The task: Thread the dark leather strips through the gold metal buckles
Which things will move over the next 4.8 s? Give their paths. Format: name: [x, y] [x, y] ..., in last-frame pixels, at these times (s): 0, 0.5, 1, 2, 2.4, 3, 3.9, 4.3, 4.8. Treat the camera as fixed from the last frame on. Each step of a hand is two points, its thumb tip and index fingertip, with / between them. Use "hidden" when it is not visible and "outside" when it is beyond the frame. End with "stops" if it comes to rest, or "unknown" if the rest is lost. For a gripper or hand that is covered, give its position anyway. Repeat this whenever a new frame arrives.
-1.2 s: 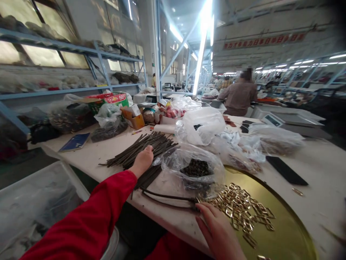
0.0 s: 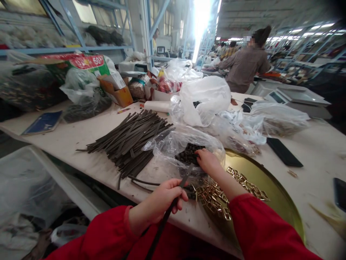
dark leather strip: [164, 222] [162, 253] [166, 250] [204, 216] [210, 243] [212, 242] [217, 222] [219, 232] [218, 233]
small dark leather loop: hidden hidden [207, 160] [212, 217] [214, 242] [215, 240] hidden hidden hidden
left hand: [183, 192]/[188, 187] [191, 206]/[195, 203] [195, 215]/[198, 207] [207, 224]/[207, 233] [213, 245]/outside [211, 247]/[214, 236] [217, 232]/[218, 236] [219, 242]/[218, 247] [217, 241]/[219, 246]
right hand: [199, 158]/[195, 155] [200, 162]/[196, 159] [208, 162]/[204, 156] [220, 219]/[217, 212] [218, 251]/[215, 238] [214, 244]/[212, 234] [239, 193]/[239, 190] [240, 193]/[239, 192] [236, 189]/[238, 189]

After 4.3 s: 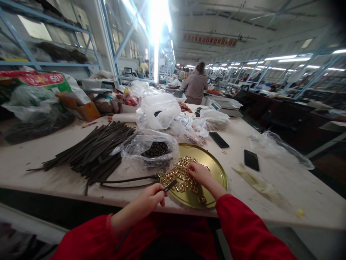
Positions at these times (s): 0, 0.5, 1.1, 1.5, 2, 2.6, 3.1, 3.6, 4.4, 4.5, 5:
dark leather strip: [165, 190] [166, 192] [169, 171] [163, 177] [167, 179] [167, 179] [167, 180] stops
gold metal buckle: hidden [187, 170] [178, 169] [177, 177] [176, 184] [174, 188] [174, 187] [172, 187] [171, 186] [170, 187] [173, 184]
left hand: [165, 195]/[165, 200] [165, 197]/[167, 201] [175, 172]/[175, 172] [175, 175]/[173, 179] [173, 183]/[171, 188] [173, 182]/[172, 188] [171, 186]/[172, 187] [171, 186]/[170, 188] [171, 185]/[169, 188] [170, 185]/[168, 188] [173, 187]/[172, 188]
right hand: [190, 171]/[190, 171] [188, 170]/[189, 170] [178, 170]/[179, 172] [179, 175]/[178, 178] [177, 182]/[178, 186] [175, 185]/[177, 187] [173, 186]/[173, 186] [174, 184]/[173, 184] [171, 189]/[173, 189] [170, 190]/[172, 190] [174, 184]/[175, 183]

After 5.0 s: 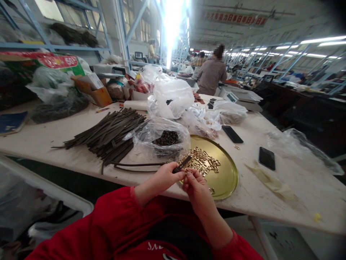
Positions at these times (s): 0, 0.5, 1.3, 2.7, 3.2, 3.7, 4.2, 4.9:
dark leather strip: [177, 168] [176, 167] [178, 170] [170, 186] [169, 189] [170, 184] [167, 184] [166, 189]
gold metal buckle: [185, 172] [183, 172] [185, 172] [174, 186] [175, 187] [173, 186] [172, 187] [174, 192]
left hand: [186, 174]/[184, 175] [183, 171]/[181, 174] [185, 174]/[182, 180] [176, 189]/[174, 190] [171, 191]/[170, 192] [172, 187]/[170, 189] [171, 188]/[170, 188] [173, 191]/[172, 194]
right hand: [187, 172]/[187, 171] [185, 175]/[182, 174] [185, 175]/[185, 170] [176, 183]/[176, 186] [177, 181]/[178, 183] [177, 182]/[177, 184] [173, 183]/[175, 184] [177, 193]/[176, 191]

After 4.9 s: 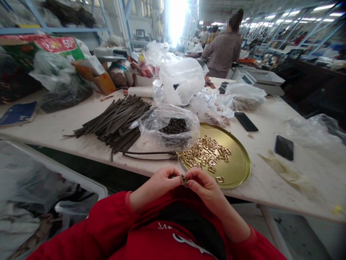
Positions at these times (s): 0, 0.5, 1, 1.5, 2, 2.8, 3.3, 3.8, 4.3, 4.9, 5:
dark leather strip: [176, 177] [178, 179] [177, 181] [181, 182] [181, 179] [183, 183] [180, 167] [173, 150] [175, 145] [183, 155] [184, 156]
gold metal buckle: [184, 181] [187, 183] [186, 183] [187, 179] [183, 176] [186, 175] [181, 162] [174, 147] hidden hidden hidden
small dark leather loop: hidden hidden hidden hidden hidden hidden hidden [176, 126] [182, 140] [187, 154] [186, 155]
left hand: [183, 179]/[181, 181] [186, 184]/[184, 186] [184, 183]/[184, 186] [185, 185]/[189, 187] [182, 181]/[188, 183] [184, 182]/[190, 167] [182, 167]/[184, 170] [175, 150]/[175, 153] [177, 145]/[177, 148] [185, 158]/[187, 159] [183, 159]/[188, 156]
right hand: [188, 182]/[186, 179] [191, 185]/[192, 186] [188, 186]/[190, 182] [188, 182]/[191, 181] [188, 184]/[184, 175] [190, 176]/[190, 169] [184, 160]/[182, 158] [176, 129]/[173, 129] [182, 139]/[183, 139] [186, 156]/[187, 155] [186, 157]/[187, 155]

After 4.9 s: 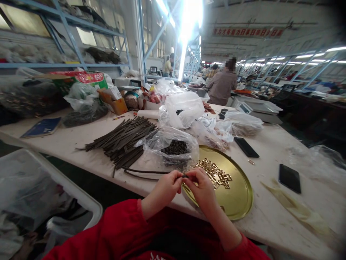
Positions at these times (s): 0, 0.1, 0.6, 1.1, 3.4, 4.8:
dark leather strip: [182, 177] [182, 178] [178, 180] [177, 181] [174, 205] [175, 206]
gold metal buckle: hidden hidden [179, 176] [181, 178] [190, 204] [184, 207]
small dark leather loop: [185, 176] [185, 177] [181, 182] [182, 182] [178, 207] [180, 208]
left hand: [183, 179]/[185, 182] [181, 180]/[187, 178] [179, 184]/[184, 173] [177, 181]/[181, 175] [176, 210]/[172, 220] [178, 212]/[178, 222]
right hand: [184, 178]/[185, 177] [184, 179]/[186, 177] [183, 178]/[180, 176] [180, 182]/[178, 177] [183, 200]/[183, 206] [185, 207]/[179, 200]

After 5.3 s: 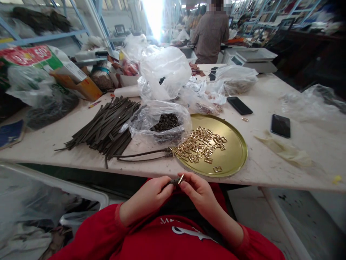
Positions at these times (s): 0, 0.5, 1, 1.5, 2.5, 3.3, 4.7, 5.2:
dark leather strip: [172, 183] [173, 184] [174, 189] [172, 186] [141, 152] [138, 151] stops
dark leather strip: hidden hidden hidden hidden hidden [149, 203] [144, 170] [139, 169]
gold metal buckle: [181, 179] [184, 180] [181, 187] [174, 171] [166, 150] [168, 152] hidden hidden
small dark leather loop: [176, 182] [179, 182] [178, 189] [174, 186] hidden hidden hidden hidden
left hand: [174, 186]/[174, 194] [178, 186]/[174, 196] [177, 192]/[178, 204] [175, 190]/[176, 197] [117, 120]/[115, 120] [160, 196]/[168, 190] [159, 149]/[163, 145] [153, 141]/[158, 145]
right hand: [182, 183]/[178, 177] [181, 184]/[180, 178] [183, 184]/[179, 188] [178, 184]/[172, 187] [164, 157]/[165, 147] [182, 152]/[181, 157] [168, 122]/[167, 121] [171, 129]/[171, 130]

